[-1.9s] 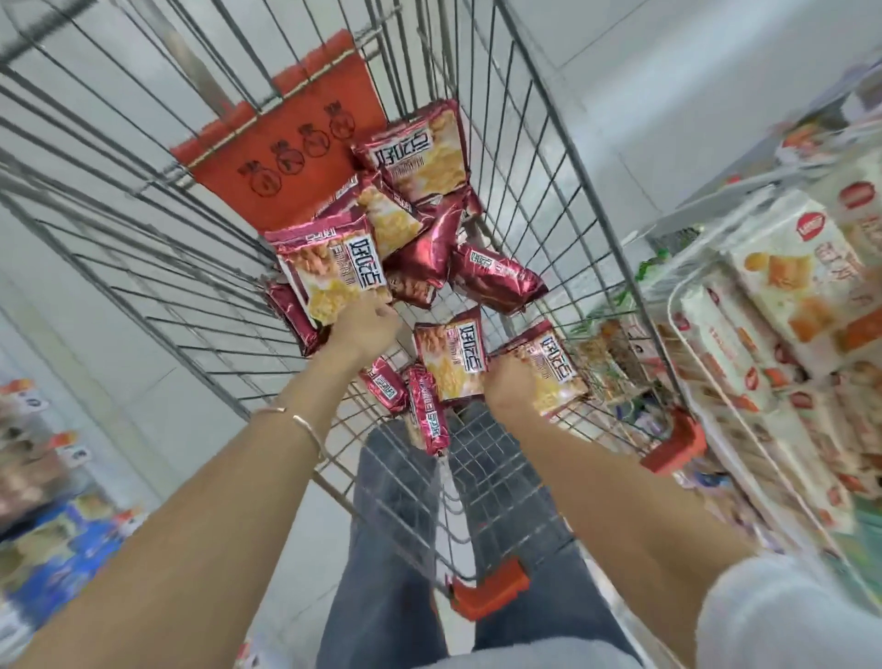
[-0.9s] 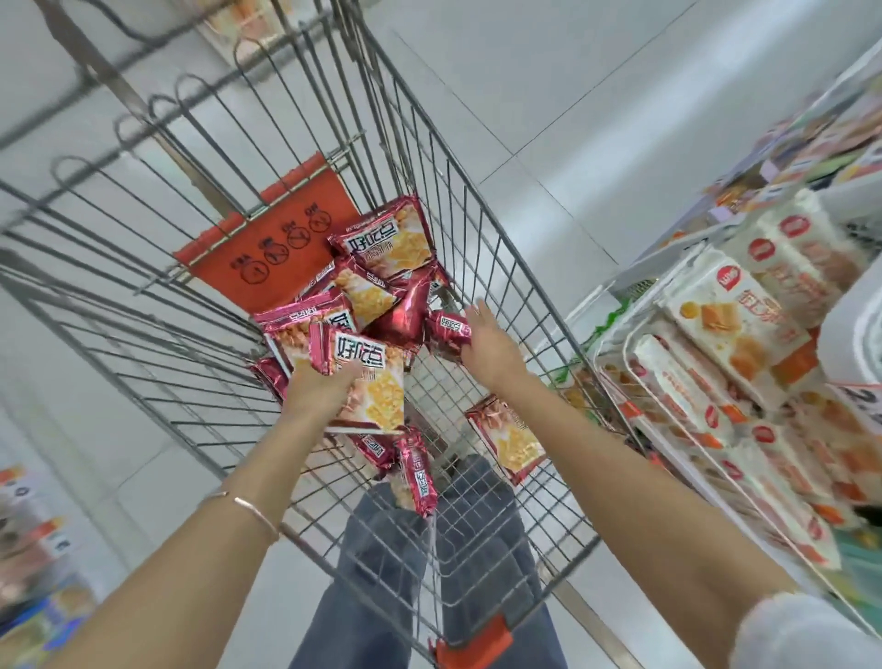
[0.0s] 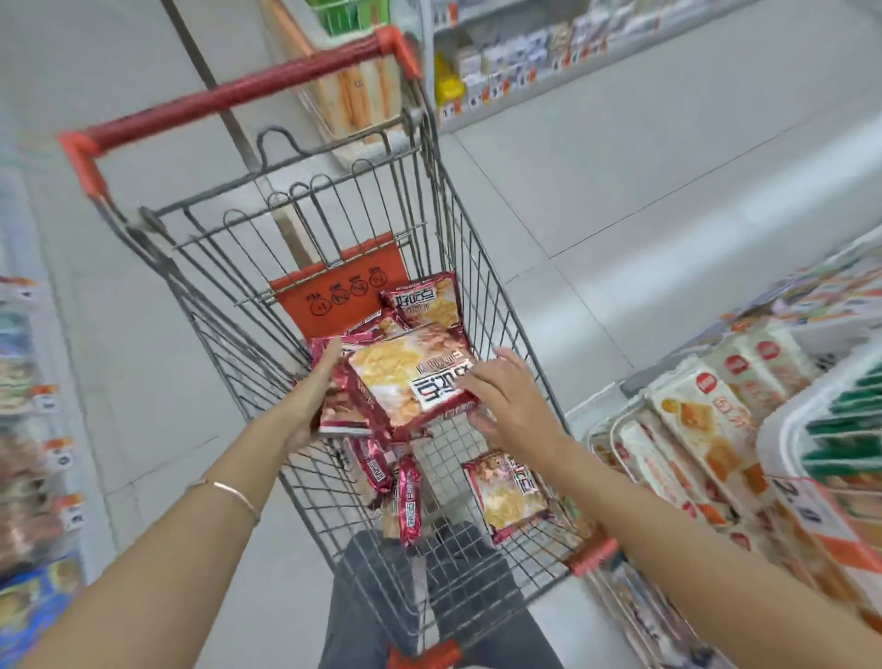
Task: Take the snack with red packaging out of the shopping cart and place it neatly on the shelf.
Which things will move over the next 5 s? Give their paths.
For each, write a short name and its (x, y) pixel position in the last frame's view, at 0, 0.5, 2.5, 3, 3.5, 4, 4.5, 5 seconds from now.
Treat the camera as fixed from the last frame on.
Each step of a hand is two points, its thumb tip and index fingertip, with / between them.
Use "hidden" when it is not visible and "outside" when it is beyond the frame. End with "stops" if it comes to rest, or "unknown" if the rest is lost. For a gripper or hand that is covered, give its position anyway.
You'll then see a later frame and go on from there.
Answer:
red biscuit packet: (345, 400) (339, 433) hidden hidden hidden hidden hidden hidden
red biscuit packet: (411, 377) (423, 415) hidden hidden hidden hidden hidden hidden
left hand: (347, 339)/(357, 382) (372, 412)/(379, 441) unknown
right hand: (470, 399)/(463, 375) (528, 370)/(520, 351) unknown

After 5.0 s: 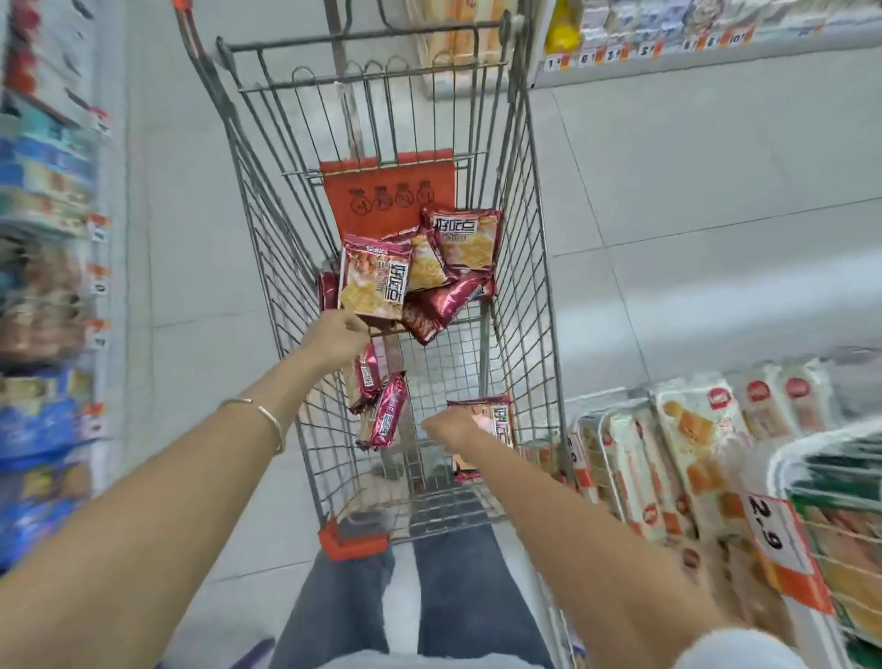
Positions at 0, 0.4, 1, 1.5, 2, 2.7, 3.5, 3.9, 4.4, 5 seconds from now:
red biscuit packet: (387, 411) (381, 409) (418, 400) (385, 337) (377, 338) (361, 290) hidden hidden hidden hidden
red biscuit packet: (485, 430) (485, 430) (485, 430) (481, 429) (450, 426) (428, 275) hidden hidden hidden hidden
left hand: (363, 336)/(370, 335) (362, 330)/(370, 328) (430, 351)/(408, 351) (392, 292)/(352, 314) (357, 281)/(358, 327) (361, 198)/(385, 293) unknown
right hand: (423, 426)/(429, 439) (388, 425)/(399, 423) (449, 398)/(443, 397) (461, 440)/(510, 441) (456, 431)/(473, 429) (456, 262)/(460, 274) unknown

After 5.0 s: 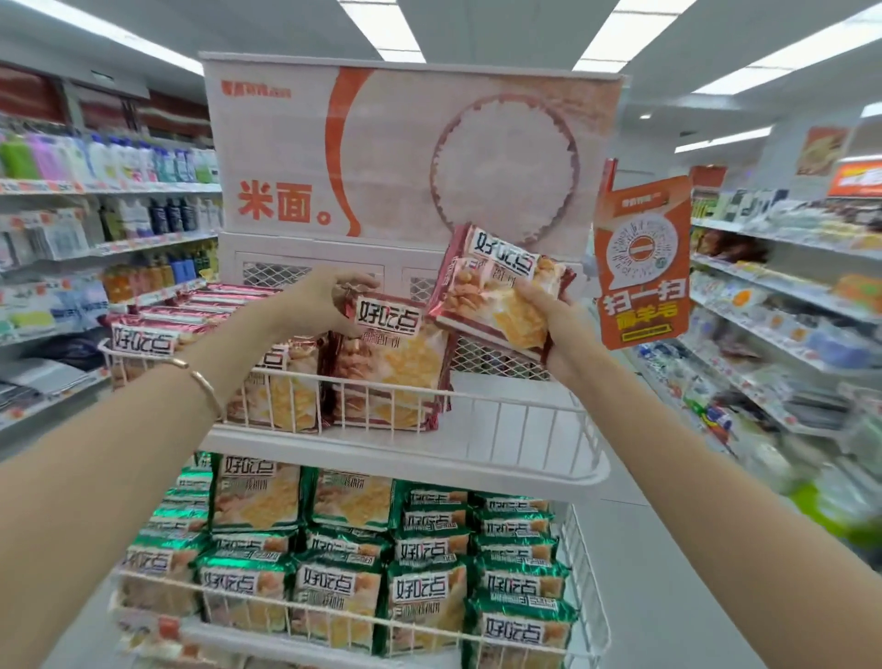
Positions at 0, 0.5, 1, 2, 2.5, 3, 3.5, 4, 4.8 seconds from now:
red biscuit packet: (395, 345) (410, 322) hidden hidden hidden hidden hidden hidden hidden
red biscuit packet: (502, 291) (533, 301) (513, 331) (498, 355) stops
left hand: (359, 343)/(380, 298) (409, 347)/(415, 328) (481, 327)/(480, 283) (476, 366)/(470, 319) (481, 345)/(477, 317) (418, 289)/(419, 276) outside outside outside
right hand: (510, 292)/(517, 289) (531, 290)/(567, 290) (504, 335)/(523, 316) (521, 359)/(534, 332) (527, 358)/(520, 320) (496, 325)/(501, 308) (44, 384)/(77, 365) outside outside

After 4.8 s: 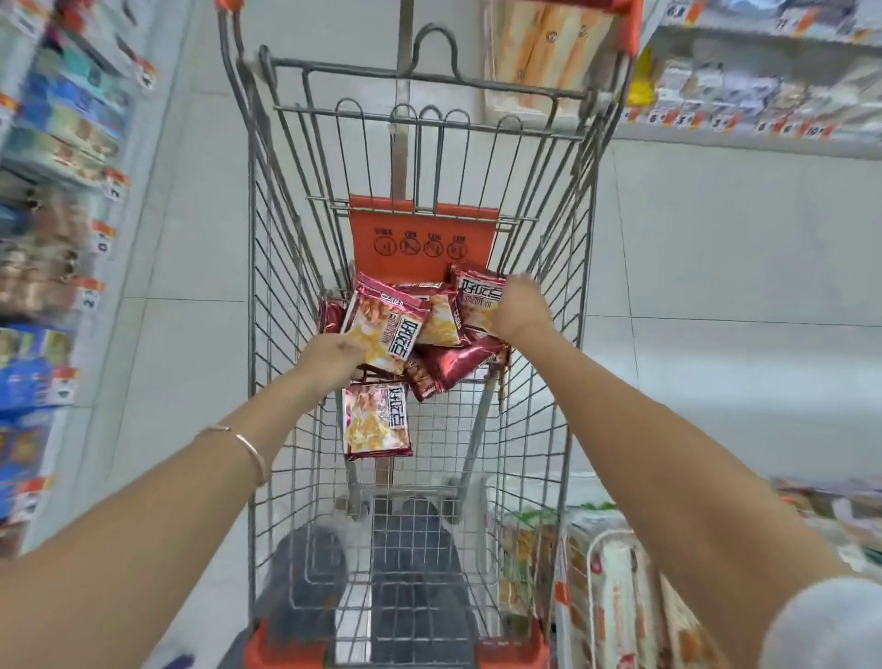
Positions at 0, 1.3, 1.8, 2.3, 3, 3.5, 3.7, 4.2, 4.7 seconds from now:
red biscuit packet: (481, 299) (372, 367) (370, 371) (374, 342) hidden hidden hidden hidden hidden
red biscuit packet: (436, 317) (446, 316) (465, 302) (460, 315) hidden hidden hidden hidden hidden
red biscuit packet: (386, 324) (403, 328) stops
left hand: (361, 352)/(361, 360) (366, 332)/(358, 344) (359, 328)/(339, 345) (359, 275)/(377, 319) unknown
right hand: (485, 316)/(514, 288) (478, 310)/(484, 288) (490, 289)/(491, 294) (507, 298)/(483, 321) unknown

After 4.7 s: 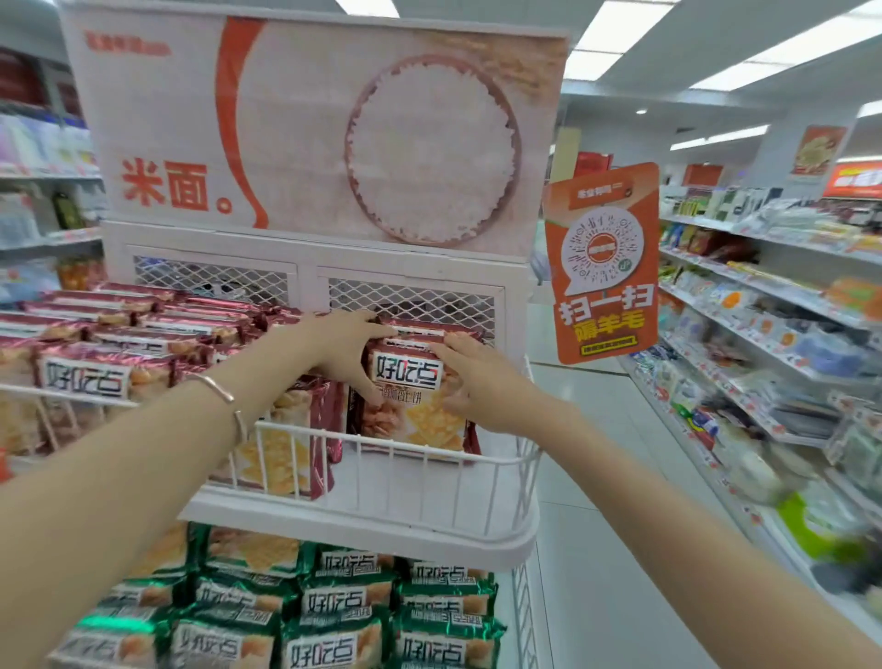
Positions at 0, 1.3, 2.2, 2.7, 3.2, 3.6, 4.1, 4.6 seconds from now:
left hand: (381, 407)/(396, 323) outside outside outside outside outside outside unknown
right hand: (440, 398)/(431, 338) outside outside outside outside outside outside outside

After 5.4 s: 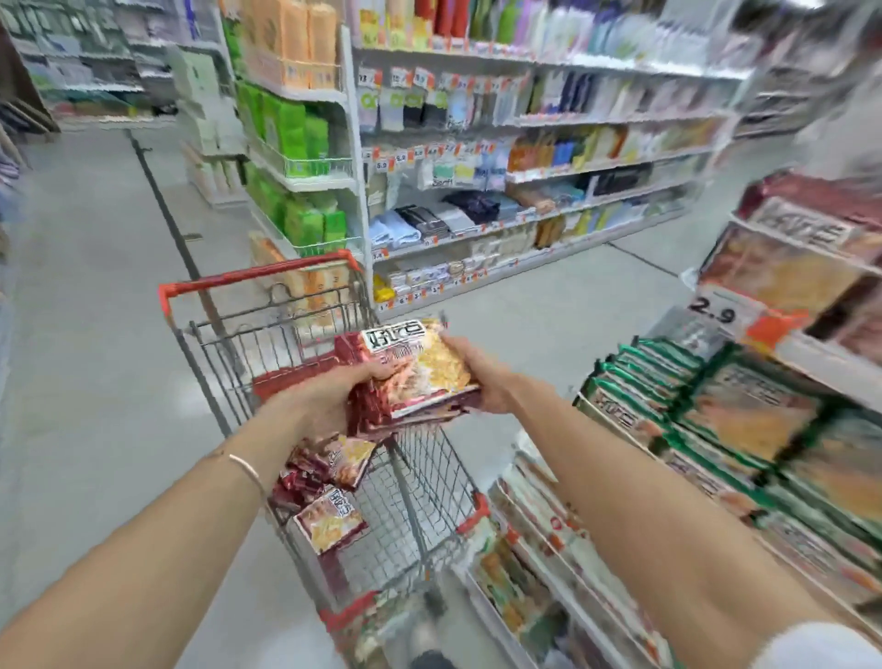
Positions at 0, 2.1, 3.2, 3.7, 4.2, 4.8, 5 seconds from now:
red biscuit packet: (411, 411) outside hidden hidden hidden hidden hidden
red biscuit packet: (411, 366) outside hidden hidden hidden hidden hidden
left hand: (396, 375)/(396, 391) outside (406, 434)/(398, 412) (325, 466)/(330, 460) (317, 462)/(322, 464) (313, 506)/(314, 505) (312, 506)/(313, 497)
right hand: (432, 338)/(422, 371) outside (528, 449)/(519, 404) (423, 468)/(420, 461) (379, 432)/(381, 440) (357, 461)/(362, 453) (358, 467)/(366, 457)

